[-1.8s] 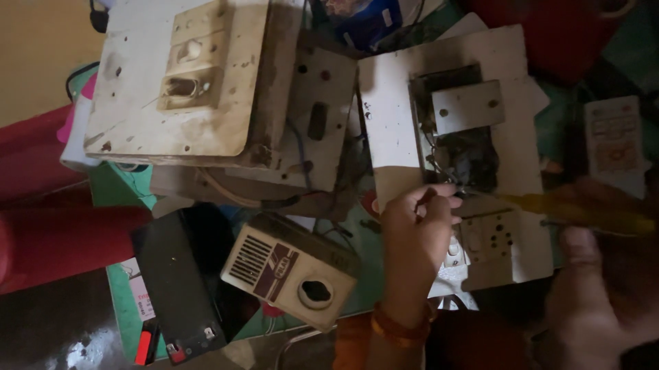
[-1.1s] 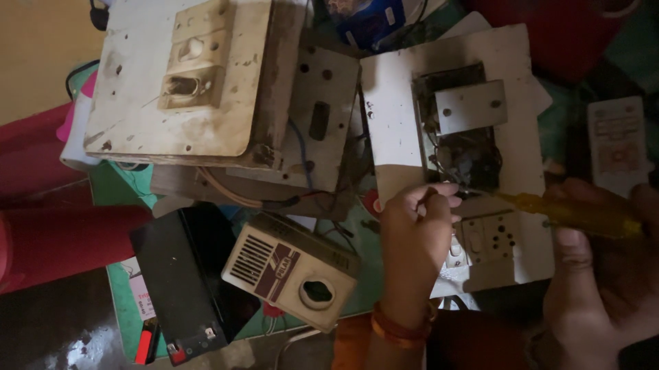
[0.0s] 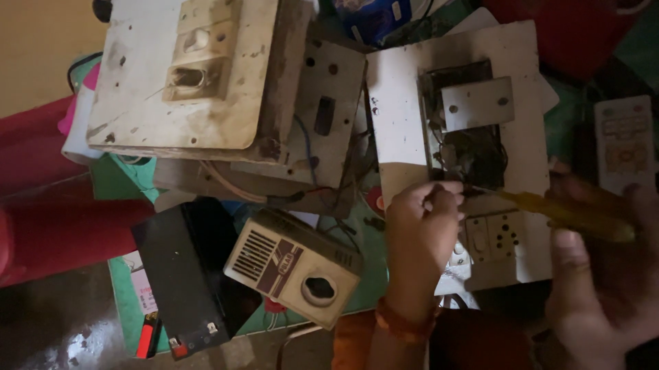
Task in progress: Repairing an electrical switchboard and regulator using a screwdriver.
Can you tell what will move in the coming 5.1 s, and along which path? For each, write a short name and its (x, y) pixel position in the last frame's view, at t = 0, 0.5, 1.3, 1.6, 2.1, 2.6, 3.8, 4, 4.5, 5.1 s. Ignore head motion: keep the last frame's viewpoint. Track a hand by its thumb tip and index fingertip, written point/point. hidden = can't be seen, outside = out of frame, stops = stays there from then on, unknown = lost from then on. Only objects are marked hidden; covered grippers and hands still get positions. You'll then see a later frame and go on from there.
yellow-handled screwdriver: (558, 211) (539, 225) (508, 224) (545, 209) (595, 190) (635, 174) (602, 179) stops
left hand: (445, 190)/(458, 186) (451, 189)/(460, 197) (451, 186)/(466, 198) (446, 182)/(462, 185) (424, 192)/(442, 186) (408, 192)/(431, 179) (389, 206)/(405, 188) (396, 211)/(385, 190) (406, 213)/(398, 206) (408, 207)/(404, 210)
right hand: (568, 236)/(616, 204) (551, 246)/(582, 220) (502, 224)/(524, 217) (620, 243)/(612, 239) outside (619, 209)/(642, 192) (585, 196)/(595, 195) (580, 211)/(581, 205) (552, 214)/(565, 204) (546, 216)/(559, 208)

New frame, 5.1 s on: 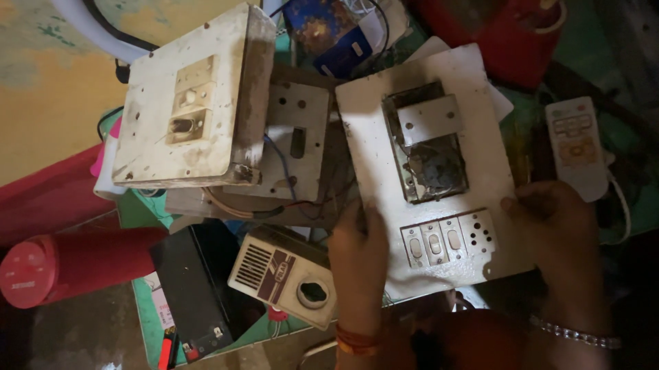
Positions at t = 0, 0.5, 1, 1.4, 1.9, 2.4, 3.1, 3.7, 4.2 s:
yellow-handled screwdriver: (521, 162) (521, 162) (521, 162) (521, 162) (521, 165) (572, 160) (585, 168) (590, 168) (584, 170)
left hand: (371, 204)/(373, 208) (369, 205)/(366, 201) (369, 207)/(365, 203) (370, 204)/(367, 208) (368, 205)/(368, 207) (385, 208)/(360, 188) (466, 186)/(427, 152) (472, 189)/(416, 147) (467, 185)/(428, 154)
right hand: (506, 203)/(519, 195) (514, 201)/(531, 192) (514, 198)/(525, 183) (517, 188)/(532, 165) (520, 187)/(536, 172) (578, 192)/(597, 182) (620, 172)/(629, 174) (632, 169)/(640, 173) (626, 172)/(638, 172)

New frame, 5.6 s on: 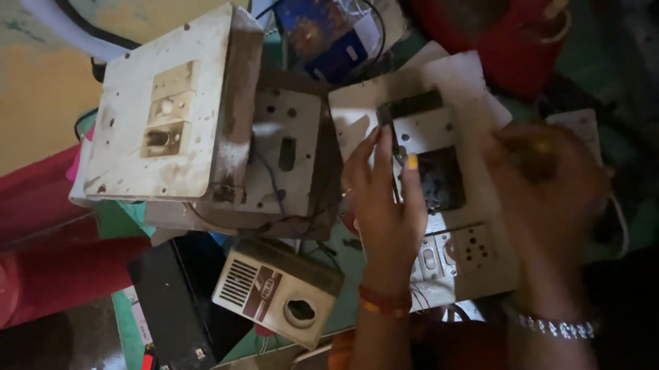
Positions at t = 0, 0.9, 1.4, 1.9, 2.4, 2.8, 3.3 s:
yellow-handled screwdriver: (535, 152) (563, 206) (526, 190) (537, 196) stops
left hand: (409, 168)/(385, 133) (414, 167)/(390, 136) (415, 170)/(406, 138) (406, 171)/(400, 145) (397, 170)/(395, 145) (389, 168)/(392, 147) (384, 170)/(396, 152)
right hand: (488, 149)/(507, 142) (587, 166)/(555, 167) (527, 204)/(551, 182) (623, 211)/(632, 206) (633, 185)/(649, 176) (644, 174)/(646, 175) (625, 170)/(640, 166)

